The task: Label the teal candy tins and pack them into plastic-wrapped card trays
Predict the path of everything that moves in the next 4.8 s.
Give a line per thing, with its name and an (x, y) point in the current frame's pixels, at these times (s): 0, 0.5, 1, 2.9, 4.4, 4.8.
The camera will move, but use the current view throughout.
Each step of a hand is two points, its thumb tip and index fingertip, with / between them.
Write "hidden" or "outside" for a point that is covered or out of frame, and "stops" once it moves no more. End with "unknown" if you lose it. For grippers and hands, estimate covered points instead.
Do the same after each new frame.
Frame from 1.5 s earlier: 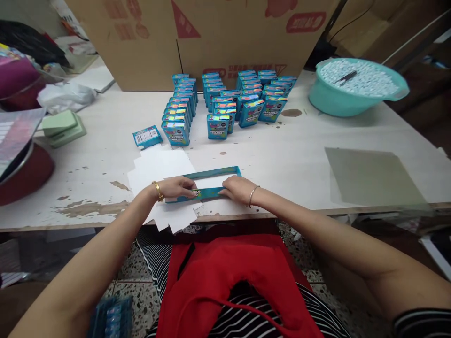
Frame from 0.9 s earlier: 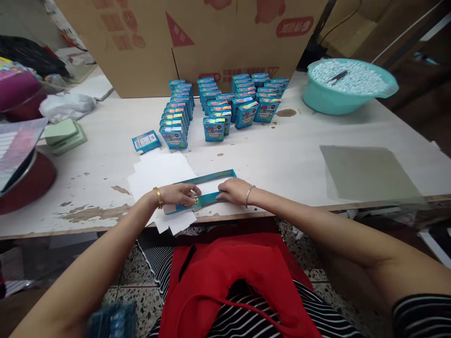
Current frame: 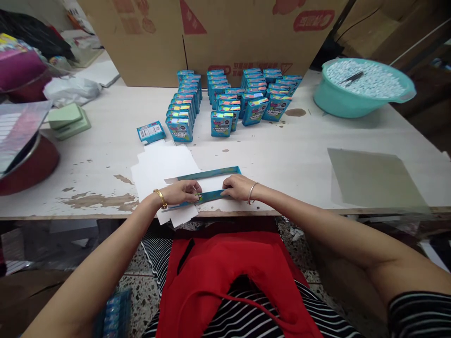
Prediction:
teal card tray: (206, 187) (222, 180) (230, 181) (228, 169) (226, 165) (254, 164)
left hand: (200, 200)/(200, 195) (230, 195)/(230, 191) (211, 204)/(214, 207) unknown
right hand: (222, 194)/(225, 195) (243, 176)/(236, 169) (233, 214)/(237, 204) (239, 190)/(237, 174) (232, 195)/(231, 184) (259, 186)/(271, 166)

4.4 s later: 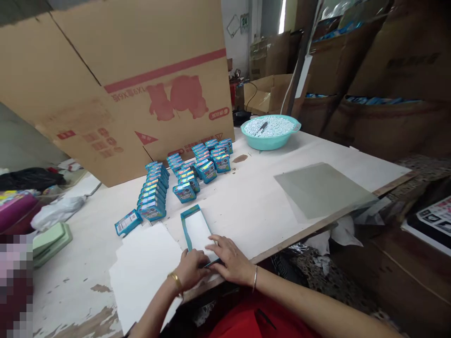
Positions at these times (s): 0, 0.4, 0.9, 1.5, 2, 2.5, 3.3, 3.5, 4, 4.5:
teal card tray: (199, 236) (220, 226) (214, 209) (218, 208) (219, 217) (219, 210) (221, 216) (220, 216) (220, 212) (220, 206)
bunch of three teal candy tins: (206, 170) (206, 170) (206, 168) (208, 162) (221, 188) (221, 179) stops
bunch of three teal candy tins: (222, 161) (222, 161) (222, 161) (222, 161) (222, 161) (222, 156) (197, 154) (193, 197) (216, 212) (217, 207)
left hand: (209, 271)/(210, 272) (208, 181)/(198, 163) (208, 173)/(205, 154) (209, 170)/(202, 146) (214, 200)/(224, 174) (225, 163)/(221, 141) (204, 160)/(190, 132) (196, 199)/(187, 161) (212, 216)/(220, 190) (215, 213)/(226, 189)
right hand: (213, 266)/(208, 253) (233, 245)/(234, 222) (224, 229)/(228, 205) (231, 217)/(230, 191) (234, 214)/(234, 190) (231, 210)/(237, 188) (225, 202)/(234, 183) (226, 200)/(231, 185) (232, 206)/(232, 192) (228, 209)/(228, 198)

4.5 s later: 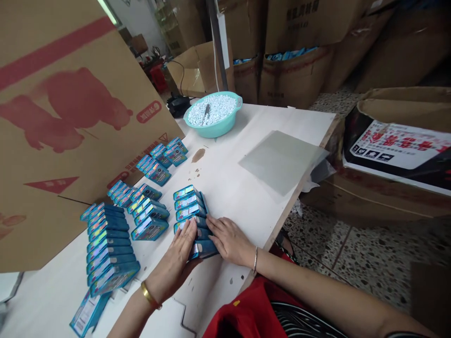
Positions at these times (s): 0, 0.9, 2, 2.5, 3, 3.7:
bunch of three teal candy tins: (198, 238) (193, 236) (188, 235) stops
clear plastic sleeve: (280, 161) (280, 161) (275, 156) (272, 160) (264, 169) (244, 231)
left hand: (198, 254)/(198, 225) (185, 257)/(204, 231) (249, 268)/(249, 245) (249, 267)/(248, 250) (246, 271)/(243, 252) (239, 235)/(235, 243)
right hand: (211, 238)/(205, 222) (207, 257)/(206, 224) (260, 164)/(257, 160) (258, 167)/(255, 163) (248, 172)/(246, 177) (250, 227)/(250, 231)

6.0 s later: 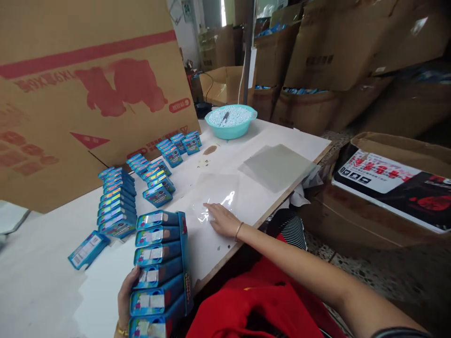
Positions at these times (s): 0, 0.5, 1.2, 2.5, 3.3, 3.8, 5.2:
teal card tray: hidden (197, 267) (203, 248) (201, 246) (201, 246) (201, 246) (196, 225)
bunch of three teal candy tins: hidden (201, 228) (207, 215) (203, 215) (203, 215) (203, 215) (180, 212)
bunch of three teal candy tins: hidden (193, 282) (201, 261) (197, 259) (197, 259) (197, 259) (212, 220)
clear plastic sleeve: (215, 199) (218, 193) (219, 187) (209, 190) (203, 195) (196, 238) (195, 215)
right hand: (211, 222)/(202, 212) (214, 209)/(213, 212) (218, 200)/(212, 203) (220, 202)/(219, 206) (221, 217)/(223, 218) (219, 251)/(222, 255) (228, 222)/(231, 232)

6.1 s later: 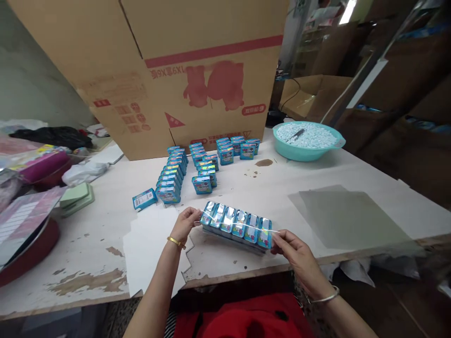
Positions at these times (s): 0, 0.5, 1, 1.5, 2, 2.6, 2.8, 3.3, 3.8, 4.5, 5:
teal card tray: (236, 236) (223, 275) outside outside outside outside hidden hidden hidden hidden hidden
bunch of three teal candy tins: (219, 218) (204, 252) outside outside outside outside hidden hidden hidden hidden hidden
bunch of three teal candy tins: (254, 231) (241, 262) outside outside outside outside hidden hidden hidden hidden hidden
clear plastic sleeve: (237, 226) (208, 275) outside outside outside outside hidden hidden hidden hidden hidden
white die-cut card blank: (154, 252) (154, 252) (154, 252) (154, 252) (154, 252) (154, 252) (154, 252) (105, 315) (111, 308) (123, 333) (139, 313)
left hand: (203, 211)/(198, 216) (192, 224)/(192, 233) unknown

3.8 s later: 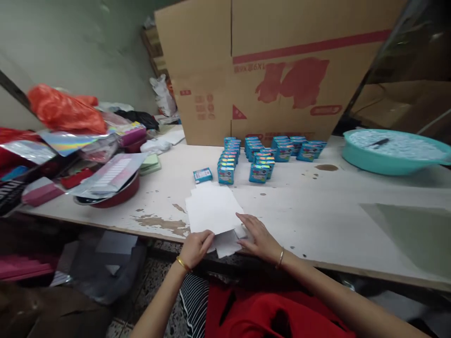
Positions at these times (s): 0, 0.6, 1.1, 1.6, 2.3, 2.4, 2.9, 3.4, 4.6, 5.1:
white die-cut card blank: (215, 213) (225, 228) (228, 225) (262, 219) (260, 208) (262, 207) (262, 205) (260, 204) (257, 204) (255, 212)
left hand: (213, 234)/(214, 242) (217, 258)/(223, 255) (233, 247)/(230, 254) (262, 236)/(258, 240) (268, 240)/(269, 237) (274, 243)/(274, 234) (258, 223)/(256, 205) (262, 237)/(252, 207) (269, 240)/(273, 238) (299, 234)/(299, 232)
right hand: (236, 238)/(232, 220) (259, 269)/(249, 242) (261, 237)/(261, 241) (286, 243)/(277, 241) (284, 245)/(272, 237) (283, 242)/(272, 233) (280, 245)/(266, 231) (271, 236)/(264, 228) (284, 225)/(282, 205) (296, 223)/(282, 207)

